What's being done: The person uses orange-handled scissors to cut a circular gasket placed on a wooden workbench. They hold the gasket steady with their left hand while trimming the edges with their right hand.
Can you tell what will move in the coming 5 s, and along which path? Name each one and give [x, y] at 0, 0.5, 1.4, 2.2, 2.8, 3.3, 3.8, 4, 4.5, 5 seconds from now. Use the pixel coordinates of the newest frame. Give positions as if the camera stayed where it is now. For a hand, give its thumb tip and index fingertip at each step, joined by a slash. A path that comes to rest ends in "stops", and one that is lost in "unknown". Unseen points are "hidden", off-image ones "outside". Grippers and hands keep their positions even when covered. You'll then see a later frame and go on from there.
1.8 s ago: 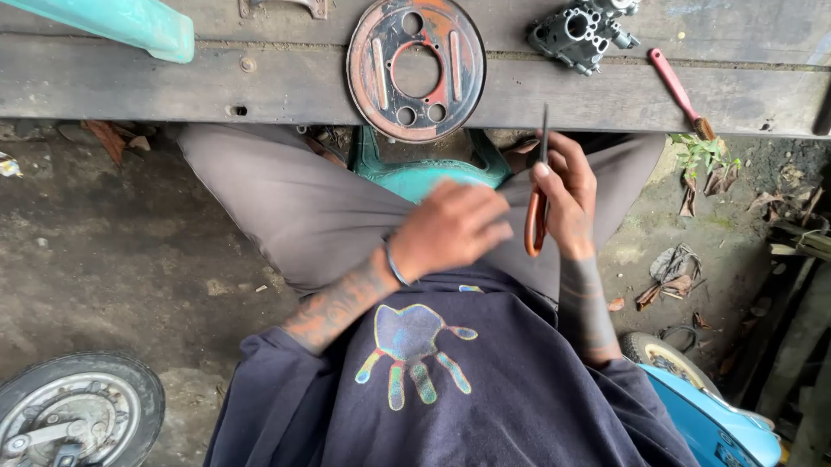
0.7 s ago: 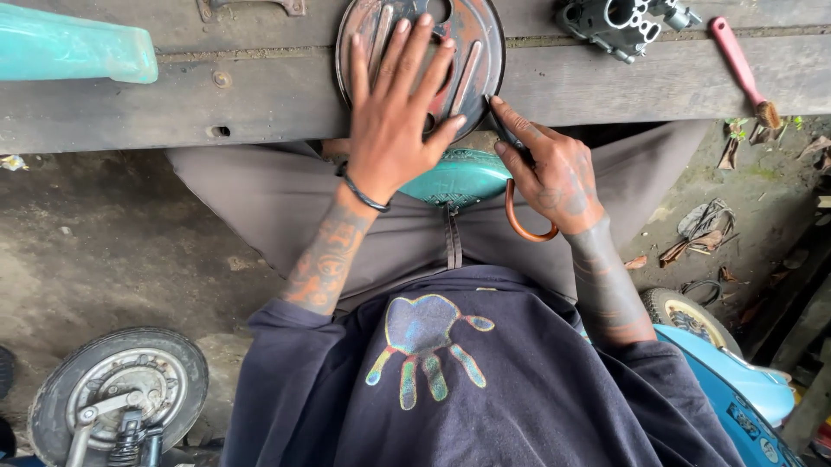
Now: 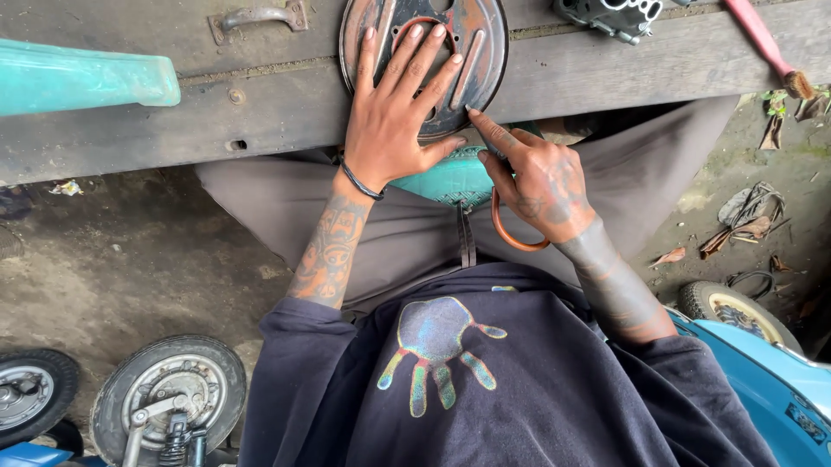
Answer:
orange-handled scissors: [510, 180] [505, 179] [509, 176] [530, 165] [528, 167] [532, 177] [522, 173] [535, 156] [517, 192] [518, 192]
left hand: [475, 136]/[461, 56] [474, 118]/[458, 50] [472, 125]/[450, 71] [475, 123]/[452, 72] [470, 121]/[450, 75] [461, 125]/[453, 72] [445, 115]/[453, 113] [445, 112]/[451, 116] [446, 114]/[458, 122] [450, 117]/[457, 125]
right hand: [484, 156]/[475, 110] [485, 150]/[473, 105] [490, 144]/[475, 105] [499, 137]/[482, 93] [496, 139]/[477, 102] [530, 151]/[516, 138] [523, 161]/[492, 142] [587, 195]/[520, 131] [583, 157]/[536, 184] [483, 173]/[457, 130]

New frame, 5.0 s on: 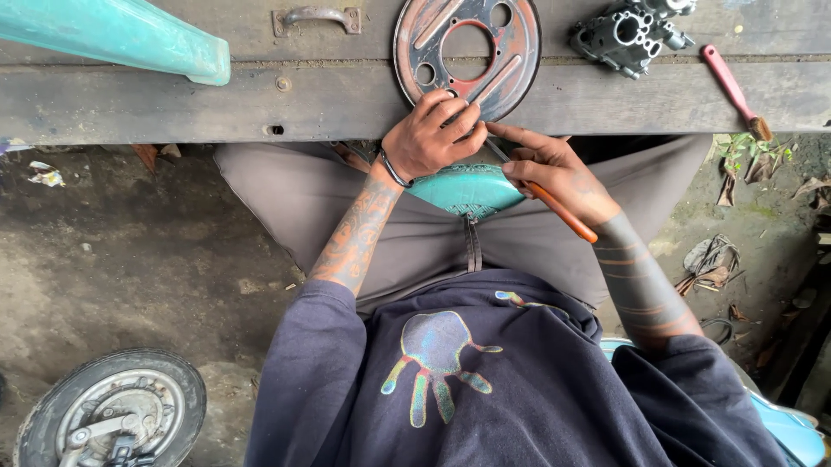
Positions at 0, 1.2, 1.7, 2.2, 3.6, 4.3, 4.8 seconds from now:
round metal gasket plate with holes: [467, 49] [461, 54] [463, 57] [461, 59] stops
orange-handled scissors: [535, 187] [550, 146] [528, 173] [522, 174] [519, 181] [515, 179] [530, 168]
left hand: [475, 119]/[481, 126] [484, 129]/[462, 78] [484, 128]/[460, 82] stops
right hand: [506, 167]/[483, 129] [510, 124]/[492, 102] [501, 134]/[489, 115] [501, 133]/[486, 116] [496, 143]/[483, 122] [496, 143]/[481, 118] [510, 122]/[498, 99]

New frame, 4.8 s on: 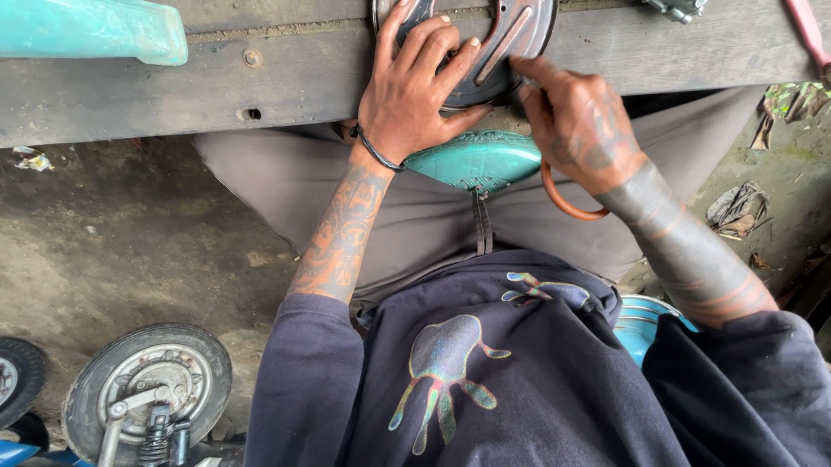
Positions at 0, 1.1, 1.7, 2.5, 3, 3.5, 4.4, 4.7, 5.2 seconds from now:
orange-handled scissors: [553, 145] [555, 140] [542, 158] [536, 155] [545, 147] [542, 146] [558, 123] [546, 133] [550, 131]
right hand: [529, 91]/[514, 61] [535, 84]/[512, 58] [512, 109]/[492, 83] [513, 103]/[497, 76] [518, 97]/[503, 71] [517, 96]/[501, 68] [539, 64]/[524, 34] [526, 74]/[512, 47] [533, 75]/[518, 45]

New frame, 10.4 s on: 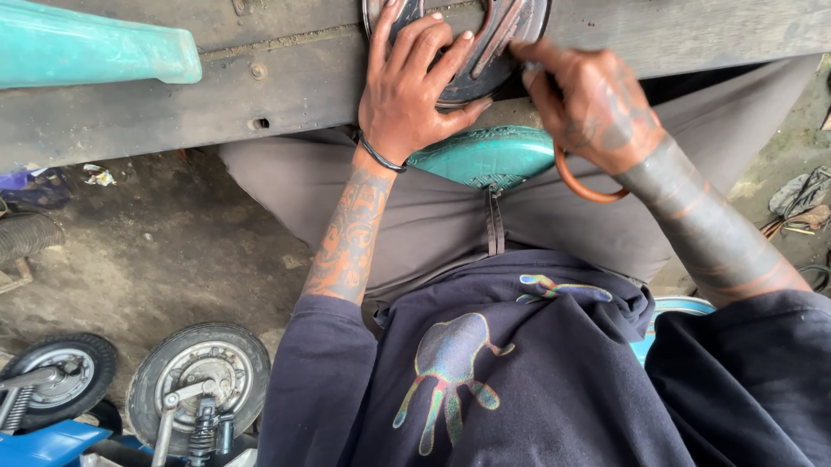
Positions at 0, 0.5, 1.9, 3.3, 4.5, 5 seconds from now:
orange-handled scissors: [565, 127] [567, 126] [565, 125] [566, 116] [575, 105] [573, 104]
right hand: [531, 75]/[514, 47] [536, 77]/[519, 50] [530, 76]/[515, 48] [535, 63]/[518, 35] [547, 49]/[532, 18] [543, 49]/[529, 20]

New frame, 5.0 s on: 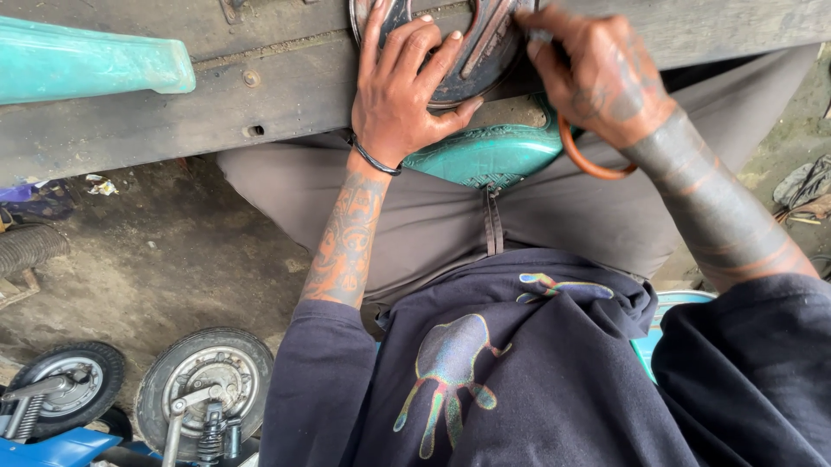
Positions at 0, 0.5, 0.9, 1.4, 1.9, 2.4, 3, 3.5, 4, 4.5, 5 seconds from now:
right hand: [537, 47]/[523, 18] [540, 41]/[524, 9] [537, 40]/[522, 16] [545, 34]/[529, 8] [546, 34]/[529, 5] [544, 41]/[526, 15] [549, 32]/[531, 9] [545, 29]/[529, 8] [541, 37]/[519, 12] [534, 45]/[516, 20] [532, 51]/[517, 23]

